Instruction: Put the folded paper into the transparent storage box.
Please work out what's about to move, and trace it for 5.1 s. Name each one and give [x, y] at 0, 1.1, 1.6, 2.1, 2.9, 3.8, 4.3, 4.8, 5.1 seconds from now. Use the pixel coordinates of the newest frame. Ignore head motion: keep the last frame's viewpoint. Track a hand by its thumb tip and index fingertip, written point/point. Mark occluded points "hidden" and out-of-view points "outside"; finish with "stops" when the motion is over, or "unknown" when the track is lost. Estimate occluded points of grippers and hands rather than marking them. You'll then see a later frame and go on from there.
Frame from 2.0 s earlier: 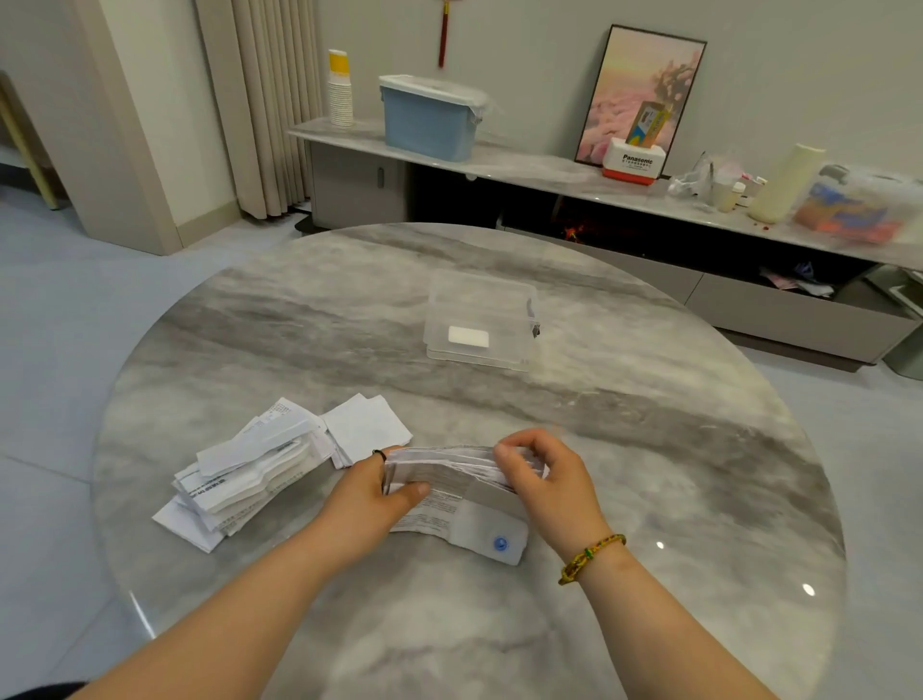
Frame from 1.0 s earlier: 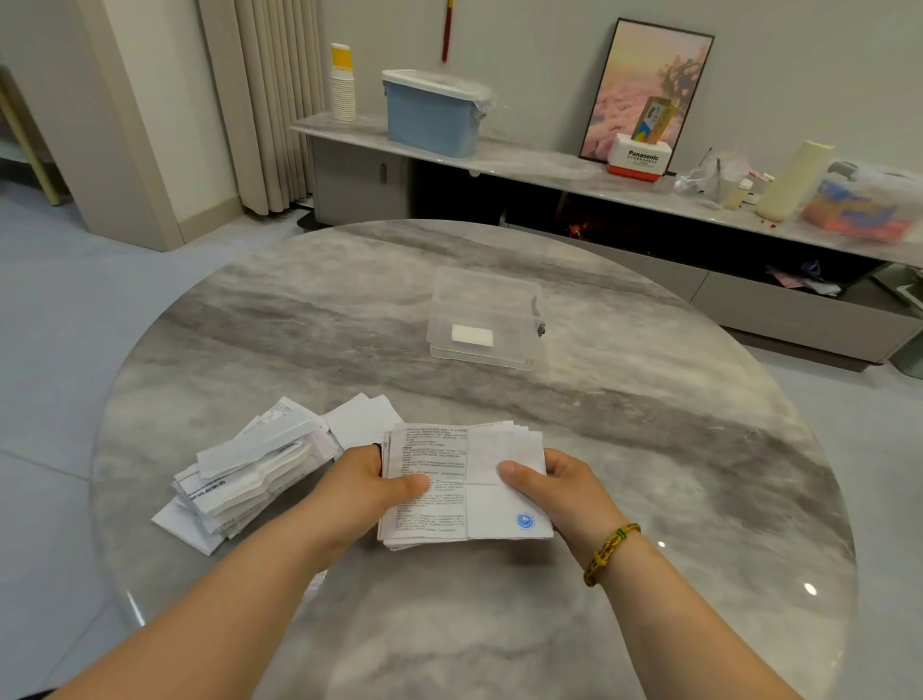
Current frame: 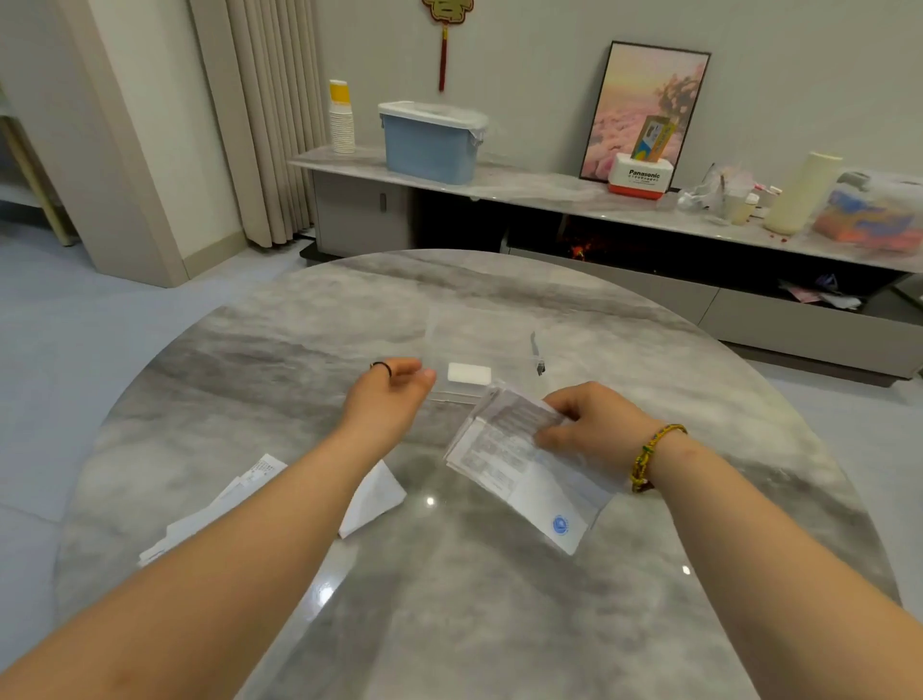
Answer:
stack of printed leaflets with blue logo: [531, 468] [593, 367] [509, 387] [497, 431] stops
transparent storage box: [483, 354] [489, 391] [503, 429] stops
left hand: [429, 365]/[419, 357] [447, 370]/[427, 377] [445, 401]/[448, 418] [438, 398]/[445, 416] [445, 399]/[452, 414] [445, 400]/[452, 415] [445, 396]/[447, 407] [385, 398]/[400, 407] [202, 469]/[198, 444]
right hand: [533, 434]/[533, 446] [591, 348]/[583, 352] [512, 348]/[504, 364] [488, 412]/[486, 416] [496, 386]/[494, 395] [506, 422]/[491, 418] [503, 423]/[495, 416] [492, 376]/[480, 379] [341, 445]/[336, 448]

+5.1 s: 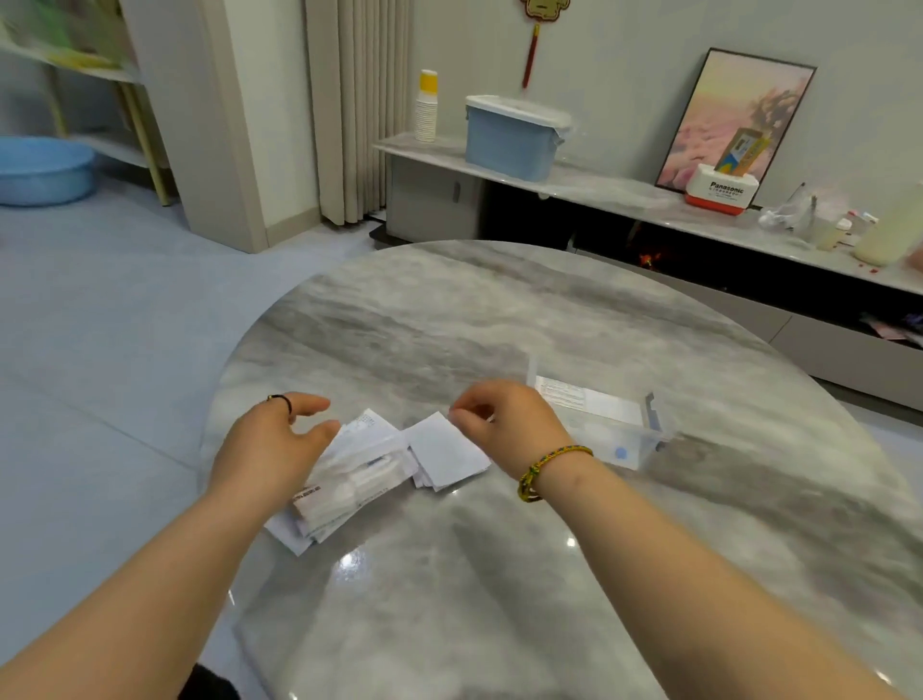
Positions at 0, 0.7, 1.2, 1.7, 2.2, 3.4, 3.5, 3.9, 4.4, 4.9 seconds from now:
large stack of folded papers: [346, 479] [340, 484] [326, 488] [538, 521] [552, 539] [538, 547] [536, 551] [553, 517] [554, 534] [600, 466]
left hand: [332, 411]/[325, 391] [325, 498]/[294, 445] [314, 496]/[299, 469] [508, 503]/[522, 502] [536, 537]/[540, 484] [541, 521]/[541, 497] [549, 529]/[544, 504] [531, 517]/[539, 506] [534, 521]/[539, 501] [537, 454]/[541, 430]
right hand: [454, 407]/[444, 411] [354, 467]/[365, 396] [352, 462]/[357, 381] [538, 475]/[566, 490] [590, 475]/[595, 513] [547, 498]/[534, 495] [542, 497]/[526, 494] [568, 519]/[572, 468] [562, 516]/[569, 447] [594, 443]/[578, 434]

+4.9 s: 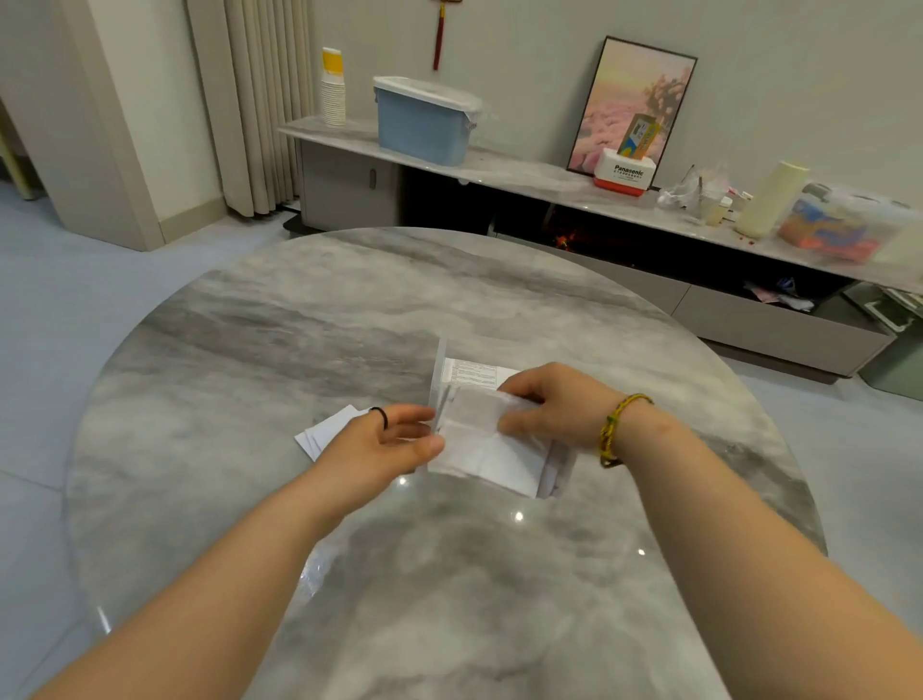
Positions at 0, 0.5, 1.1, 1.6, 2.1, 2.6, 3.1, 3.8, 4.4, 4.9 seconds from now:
large stack of folded papers: [498, 440] [504, 338] [496, 372] [494, 379] [477, 383] [490, 375] stops
small stack of folded white papers: [329, 432] [329, 432] [329, 432] [329, 432] [329, 432] [329, 432] [351, 444] [360, 448] [416, 487] [423, 476]
left hand: [440, 436]/[442, 412] [444, 387]/[448, 349] [442, 382]/[449, 349] [444, 383]/[449, 348] [443, 383]/[449, 347] [399, 361]/[407, 345] [348, 440]/[321, 393] [358, 442]/[351, 440] [413, 484]/[414, 472] [410, 461]/[421, 440]
right hand: [495, 419]/[482, 412] [511, 321]/[504, 324] [492, 356]/[486, 362] [489, 364]/[481, 370] [483, 358]/[489, 349] [490, 321]/[483, 330] [384, 442]/[386, 427] [366, 438]/[387, 390] [426, 438]/[428, 456] [440, 433]/[439, 428]

